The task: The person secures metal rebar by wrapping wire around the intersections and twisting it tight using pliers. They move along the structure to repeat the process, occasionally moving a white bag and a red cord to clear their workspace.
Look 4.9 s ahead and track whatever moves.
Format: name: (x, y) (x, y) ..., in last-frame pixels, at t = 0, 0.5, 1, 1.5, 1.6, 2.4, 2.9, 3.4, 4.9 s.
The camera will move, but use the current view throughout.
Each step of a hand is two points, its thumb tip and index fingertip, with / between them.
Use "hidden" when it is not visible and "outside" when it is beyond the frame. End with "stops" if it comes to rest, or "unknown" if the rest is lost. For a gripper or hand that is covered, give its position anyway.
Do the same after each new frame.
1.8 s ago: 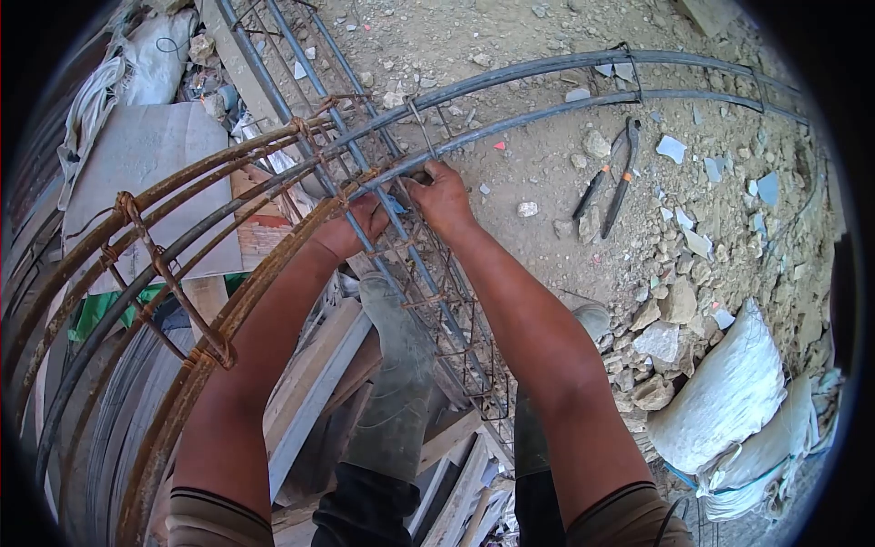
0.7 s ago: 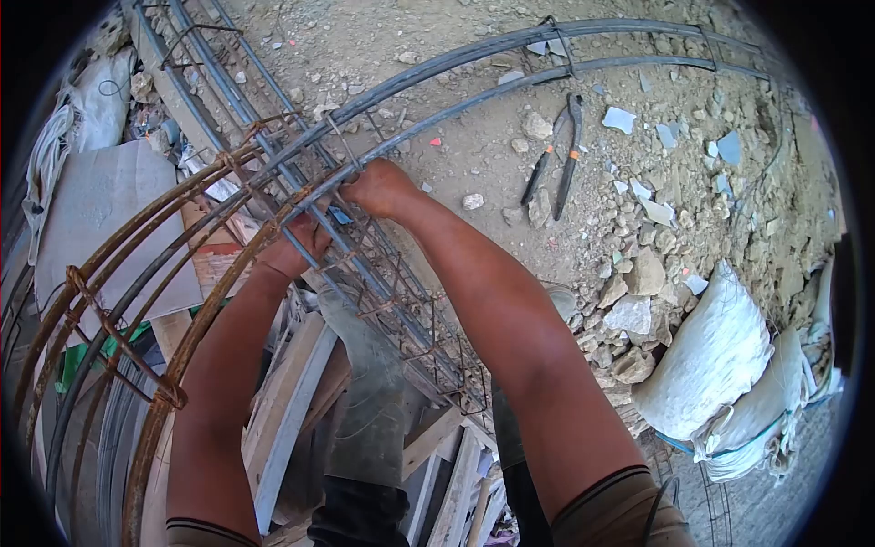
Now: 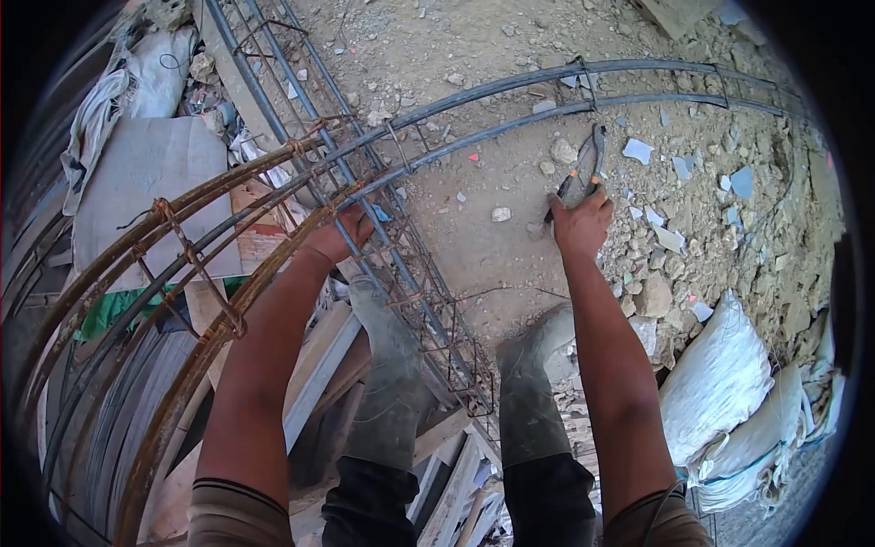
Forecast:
black pliers with orange bands: (585, 171) (592, 241) (613, 213) (433, 220) (433, 221) (438, 229) (437, 224) (438, 212) (430, 212)
right hand: (563, 198)/(605, 185) (602, 238)/(581, 230) (594, 264)/(603, 213) (444, 246)/(441, 216) (446, 248)/(442, 218) (447, 251)/(427, 223) (458, 249)/(454, 211) (470, 246)/(470, 203) (463, 246)/(468, 205)

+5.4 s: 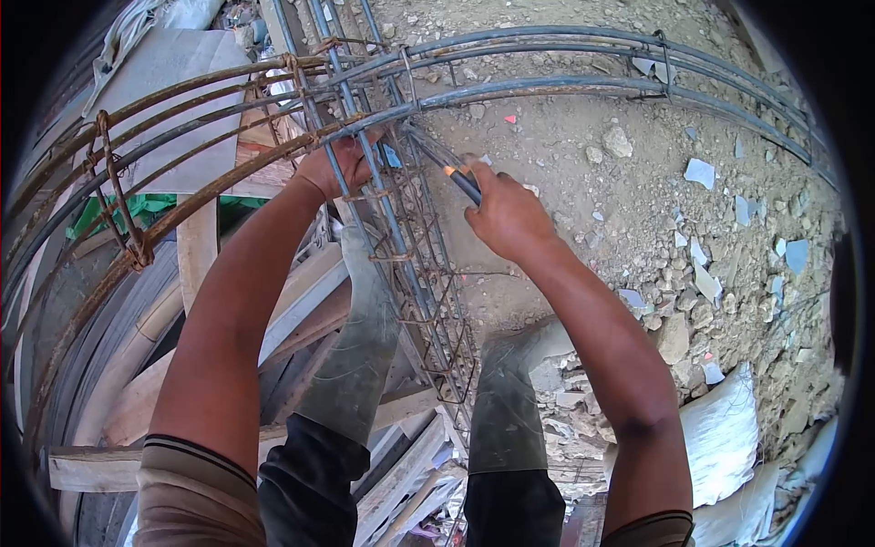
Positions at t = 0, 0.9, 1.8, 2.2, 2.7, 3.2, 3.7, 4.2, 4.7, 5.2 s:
black pliers with orange bands: (450, 167) (486, 203) (665, 256) stops
long thin tie wire: (492, 273) (492, 273) (474, 257) (481, 257) outside outside (530, 424) (490, 158) (440, 138) (441, 111)
left hand: (370, 163)/(377, 130) (371, 166)/(372, 135) (404, 344)/(405, 334) (400, 388)/(403, 358) outside (560, 540)/(519, 525) (519, 400)/(496, 392) (329, 182)/(333, 171) (318, 168)/(328, 162) (347, 162)/(360, 141)
right hand: (464, 222)/(468, 178) (500, 251)/(507, 204) (479, 257)/(487, 240) (484, 315)/(488, 302) outside outside (545, 465)/(547, 444) (476, 207)/(485, 194) (452, 156)/(462, 143) (438, 125)/(445, 113)

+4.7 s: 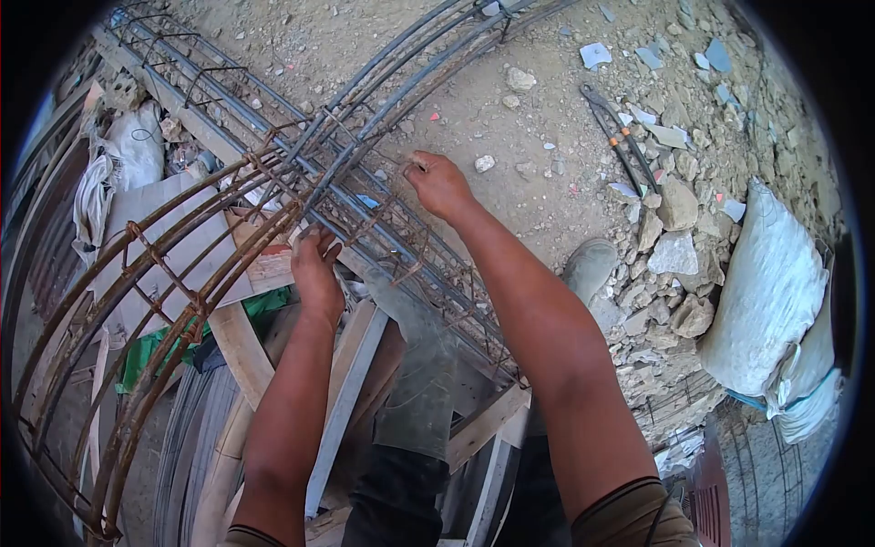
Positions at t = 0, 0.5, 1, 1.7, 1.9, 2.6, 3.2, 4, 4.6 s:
black pliers with orange bands: (619, 138) (619, 138) (619, 138) (619, 138) (619, 138) (619, 138) (614, 127) (417, 174) (428, 186)
long thin tie wire: (387, 157) (372, 144) (350, 174) (351, 167) (353, 159) (368, 187) (387, 223) stops
left hand: (312, 232)/(318, 226) (331, 215)/(333, 196) (331, 191)/(334, 185) (339, 182)/(342, 191) (337, 182)/(339, 188) (339, 184)/(343, 188) (336, 182)/(346, 199) (348, 208)/(346, 202) (348, 196)/(351, 206)
right hand: (406, 168)/(409, 156) (384, 154)/(384, 144) (372, 183)/(373, 173) (363, 176)/(356, 182) (355, 180)/(352, 187) (403, 177)/(406, 142) (607, 166)/(618, 140) (445, 177)/(428, 160) (454, 190)/(452, 173)

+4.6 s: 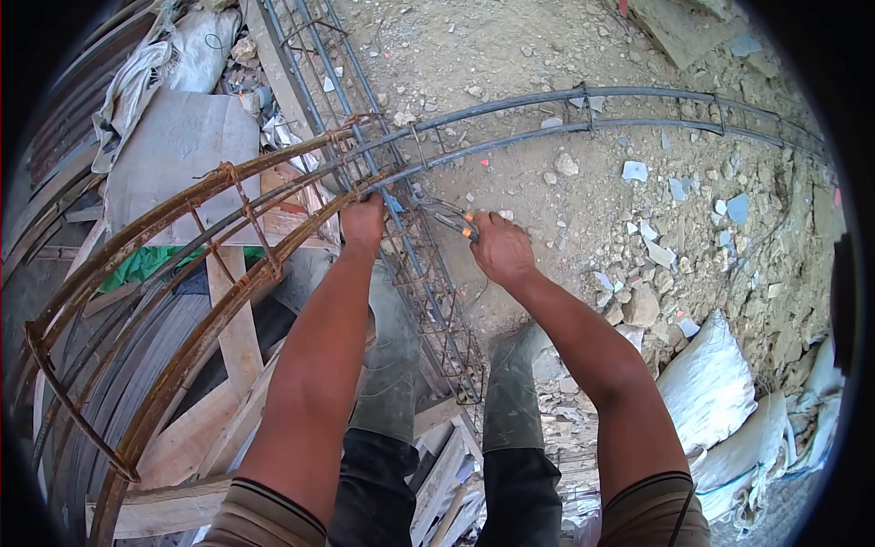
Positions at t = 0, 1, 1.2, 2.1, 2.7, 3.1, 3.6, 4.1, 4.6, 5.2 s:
black pliers with orange bands: (458, 220) (452, 210) (444, 214) (434, 223) (431, 233) (430, 232) (435, 226) (437, 240) (425, 239) (422, 239)
right hand: (478, 234)/(482, 219) (466, 233)/(454, 198) (458, 235)/(449, 201) (449, 248)/(463, 214) (433, 261)/(418, 237) (442, 262)/(446, 232) (450, 260)/(460, 230) (438, 256)/(440, 244) (437, 257)/(426, 232) (415, 256)/(402, 239)

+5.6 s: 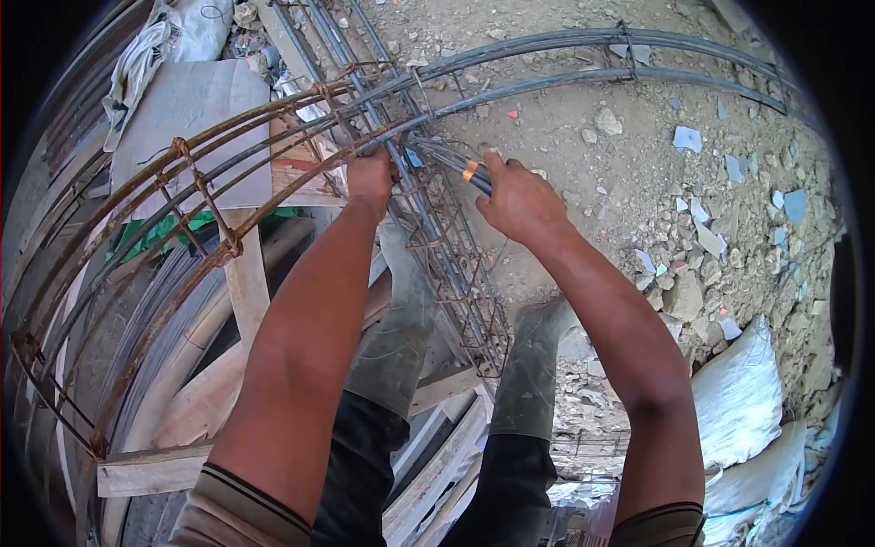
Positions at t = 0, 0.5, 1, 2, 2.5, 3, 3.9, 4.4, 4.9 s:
black pliers with orange bands: (462, 165) (417, 193) (454, 190) (479, 211) (580, 279) (489, 198) (619, 265) stops
long thin tie wire: (495, 260) (495, 260) (495, 260) (495, 260) (516, 230) (438, 291) outside hidden hidden
left hand: (393, 145)/(396, 156) (396, 146)/(393, 156) (393, 154)/(397, 165) (387, 174)/(382, 171) (474, 152)/(476, 155) (404, 335)/(430, 348) outside unknown
right hand: (481, 209)/(487, 167) (423, 209)/(408, 194) (450, 229)/(456, 203) (490, 248)/(483, 211) (580, 330)/(586, 295) (484, 229)/(494, 198) unknown

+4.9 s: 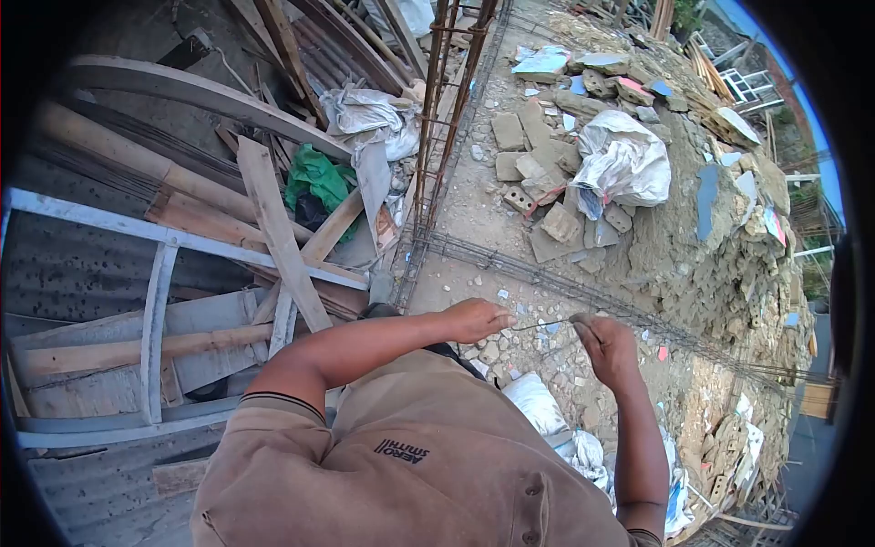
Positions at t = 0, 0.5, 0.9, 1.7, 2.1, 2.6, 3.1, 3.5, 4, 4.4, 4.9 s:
long thin tie wire: (540, 324) (497, 332) (455, 254) (434, 277) (433, 271) (432, 265) (430, 262) (428, 259) stops
left hand: (518, 319)/(501, 322) (474, 329)/(478, 316) (436, 240)/(438, 250) (383, 229)/(382, 232) (391, 230)/(390, 232) (396, 230)/(393, 230) (399, 233)/(399, 231) (402, 232)/(401, 229) (402, 234)/(401, 231) (403, 240)/(402, 240) (406, 239)/(404, 238)
right hand: (574, 335)/(573, 331) (519, 338)/(524, 337) (459, 265)/(456, 264) (430, 271)/(430, 273) (429, 269)/(429, 270) (428, 270)/(431, 264) (427, 267)/(429, 261) (424, 263)/(428, 255) stops

